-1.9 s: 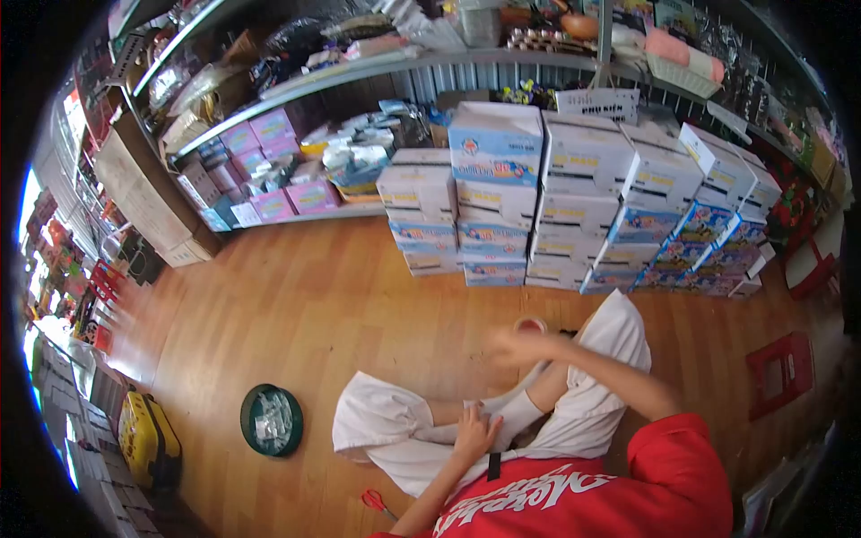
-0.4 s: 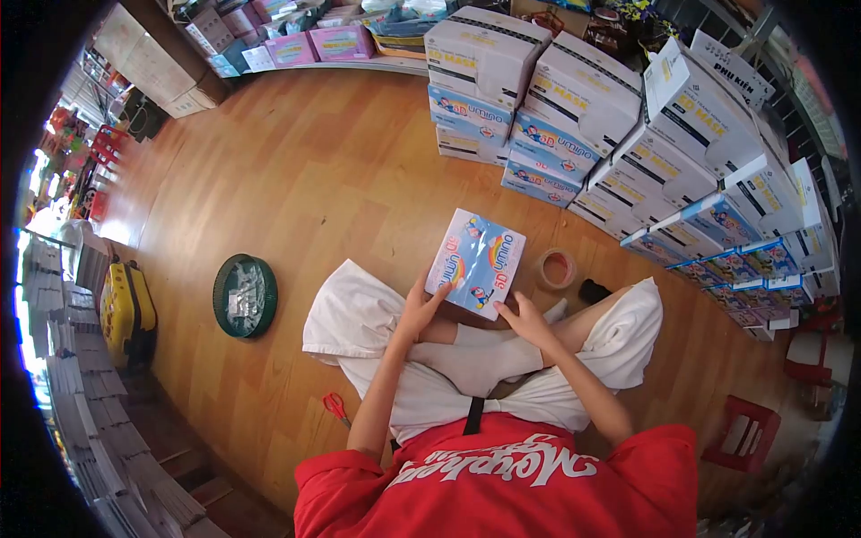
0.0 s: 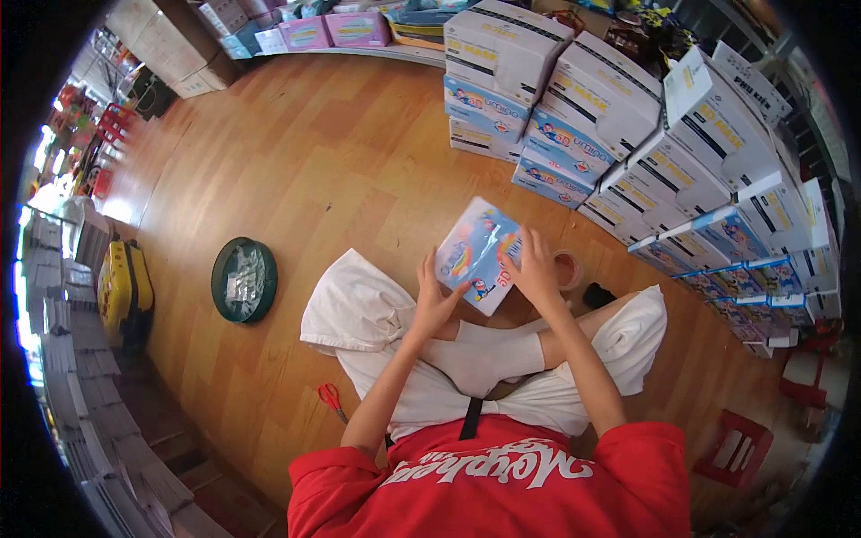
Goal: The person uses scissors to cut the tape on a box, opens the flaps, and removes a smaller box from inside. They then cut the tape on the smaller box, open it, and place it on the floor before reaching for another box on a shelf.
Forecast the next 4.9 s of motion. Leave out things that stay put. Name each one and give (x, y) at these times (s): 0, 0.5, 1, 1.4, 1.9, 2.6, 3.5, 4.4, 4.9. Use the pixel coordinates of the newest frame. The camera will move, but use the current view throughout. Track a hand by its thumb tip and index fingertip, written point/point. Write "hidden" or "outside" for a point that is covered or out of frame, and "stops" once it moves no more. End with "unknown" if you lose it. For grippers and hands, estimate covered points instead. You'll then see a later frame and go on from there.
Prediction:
red-handled scissors: (336, 406) (334, 400) (331, 393) (311, 338) (489, 293) (550, 301) (519, 320) (524, 323) (514, 329)
left hand: (465, 280)/(436, 251) (306, 345)/(279, 347) (332, 391)/(318, 386) (319, 329)/(313, 329) (490, 301)/(486, 291) (486, 289)/(441, 242) (476, 301)/(480, 261) (477, 310)/(479, 266) (469, 248)/(438, 220)
right hand: (505, 255)/(526, 228) (541, 299)/(541, 302) (499, 311)/(495, 308) (454, 341)/(437, 328) (505, 307)/(504, 292) (550, 323)/(550, 311) (519, 328)/(527, 350) (529, 337)/(530, 350) (520, 339)/(520, 359)

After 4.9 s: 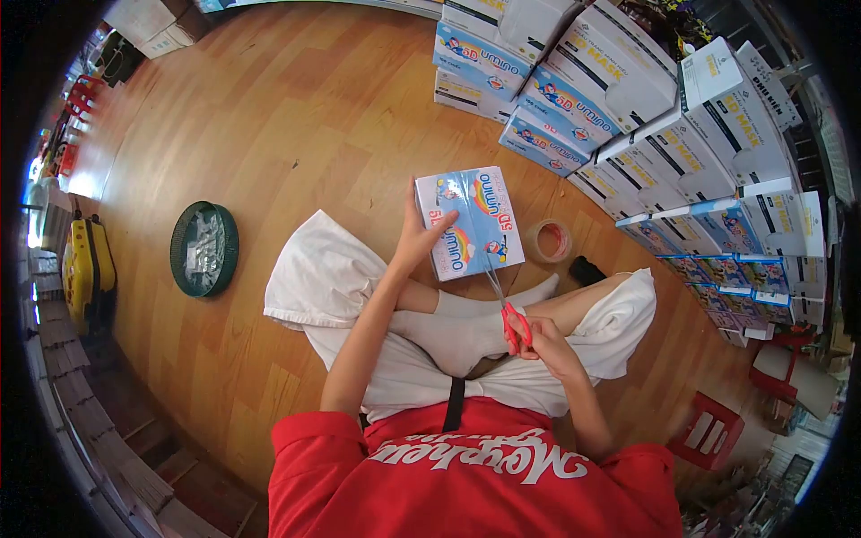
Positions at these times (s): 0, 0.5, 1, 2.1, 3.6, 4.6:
red-handled scissors: (506, 307) (506, 295) (502, 291) (477, 334) (469, 194) (497, 266)
left hand: (456, 213)/(420, 180) (459, 240)/(421, 209) (455, 239)/(422, 210) (464, 348)/(466, 344) (445, 214)/(414, 186) unknown
right hand: (514, 319)/(511, 340) (515, 300)/(511, 330) (509, 307)/(504, 325) (601, 304)/(594, 292) (474, 217)/(477, 194) (499, 293)/(502, 273)

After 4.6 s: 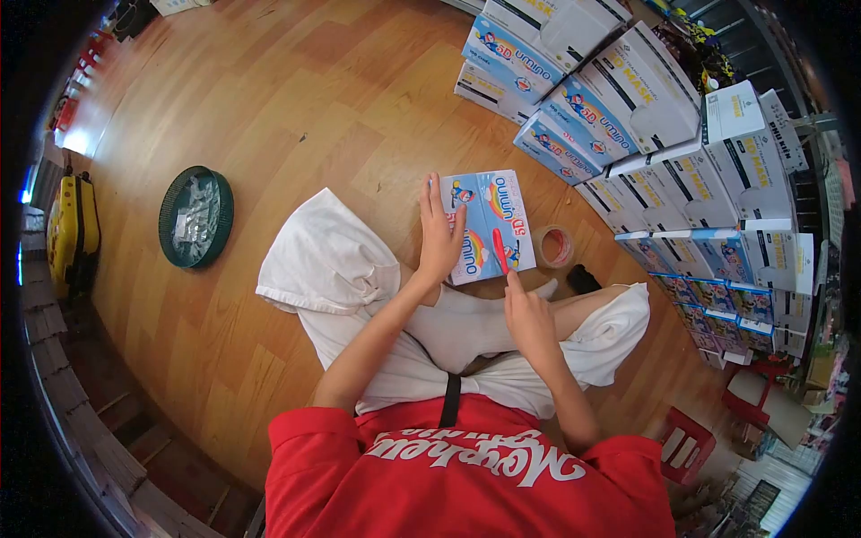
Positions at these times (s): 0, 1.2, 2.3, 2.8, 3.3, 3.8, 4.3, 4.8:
blue and white Umino mask box: hidden (498, 232) (509, 210) stops
red-handled scissors: (507, 266) (538, 243) (542, 252) (546, 238) (551, 235) (550, 233) (548, 249) (555, 262)
right hand: (507, 293)/(512, 274) (539, 240)/(525, 238) (543, 254)/(529, 252) (545, 242)/(541, 253) (550, 239)/(546, 245) (548, 237)/(546, 245) (547, 254)/(541, 262) (552, 266)/(545, 278)

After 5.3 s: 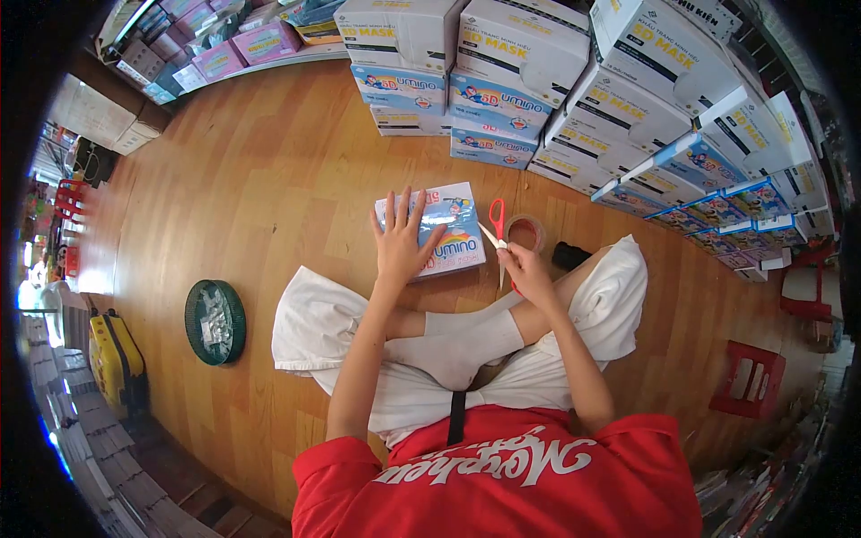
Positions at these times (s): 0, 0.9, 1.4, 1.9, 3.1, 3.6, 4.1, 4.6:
blue and white Umino mask box: (430, 232) (429, 233) (430, 236) (430, 237) (432, 242) (433, 251) stops
red-handled scissors: (500, 246) (504, 252) (529, 248) (521, 251) (505, 271) (509, 256) (498, 258) (504, 266)
right hand: (500, 252)/(505, 261) (502, 257)/(508, 270) (529, 251)/(527, 266) (522, 255)/(519, 270) (506, 277)/(507, 287) (508, 262)/(509, 271) (500, 260)/(500, 272) (502, 273)/(506, 284)

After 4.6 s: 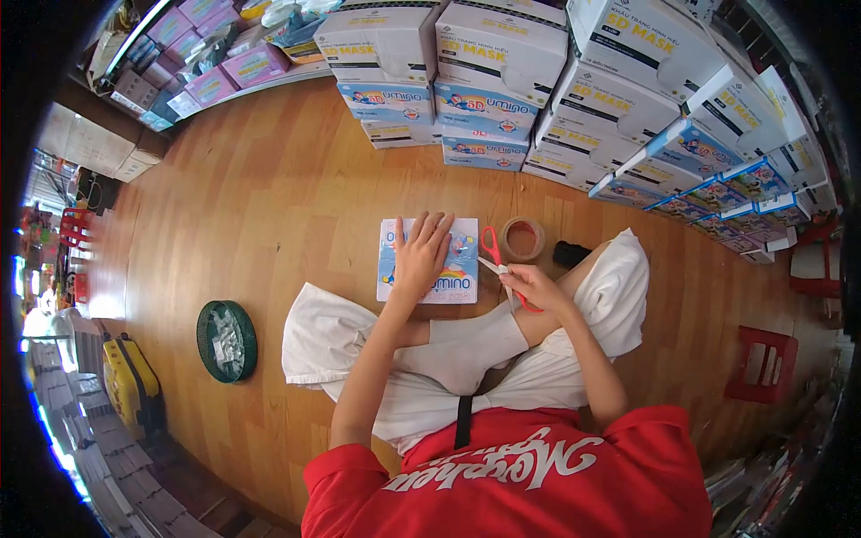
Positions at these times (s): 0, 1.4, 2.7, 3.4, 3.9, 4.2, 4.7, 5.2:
blue and white Umino mask box: (428, 261) (427, 261) (371, 249) (395, 250) stops
red-handled scissors: (502, 270) (494, 274) (566, 272) (461, 265) (463, 261) (465, 257) (467, 250) (465, 257)
left hand: (448, 238)/(451, 216) (446, 238)/(448, 217) (344, 217)/(327, 236) (386, 245)/(349, 221) (386, 243)/(349, 219) (384, 242)/(348, 219) (367, 232)/(343, 227) (383, 236)/(343, 222)
right hand: (500, 277)/(505, 287) (493, 278)/(497, 289) (563, 273)/(563, 288) (458, 272)/(464, 280) (462, 268)/(469, 278) (463, 263)/(469, 273) (463, 257)/(471, 265) (463, 258)/(467, 274)

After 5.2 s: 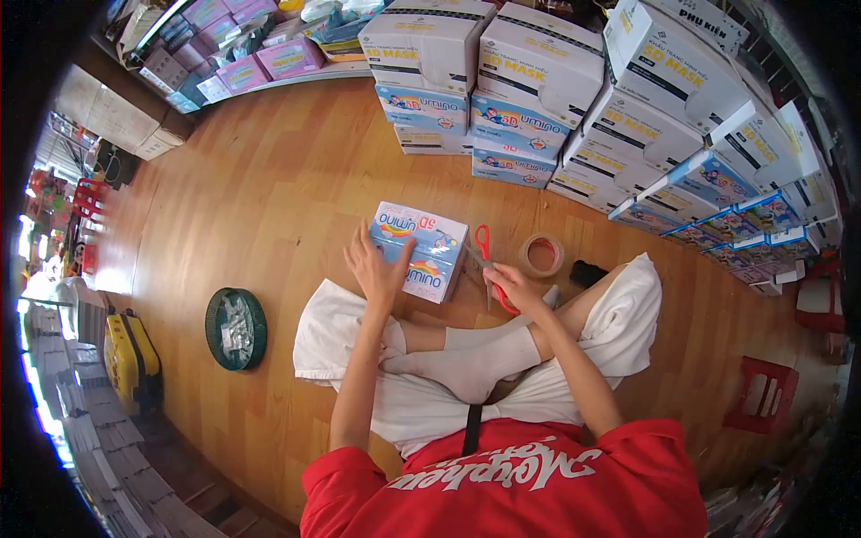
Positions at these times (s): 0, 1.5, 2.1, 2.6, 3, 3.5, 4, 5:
blue and white Umino mask box: (418, 253) (410, 273) (408, 270) (407, 270) (407, 271) (408, 268) (424, 266) (423, 267)
red-handled scissors: (488, 268) (485, 283) (481, 277) (473, 283) (471, 298) (480, 305) (483, 254) (483, 266)
left hand: (410, 240)/(372, 222) (445, 277)/(434, 230) (437, 258)/(430, 226) (427, 243)/(429, 219) (427, 243)/(428, 221) (426, 239)/(424, 218) (434, 237)/(428, 216) (434, 237)/(428, 217)
right hand: (486, 269)/(489, 284) (484, 290)/(485, 299) (477, 283)/(480, 291) (468, 288)/(475, 296) (466, 304)/(473, 311) (477, 311)/(479, 317) (482, 258)/(488, 268) (480, 275)/(491, 278)

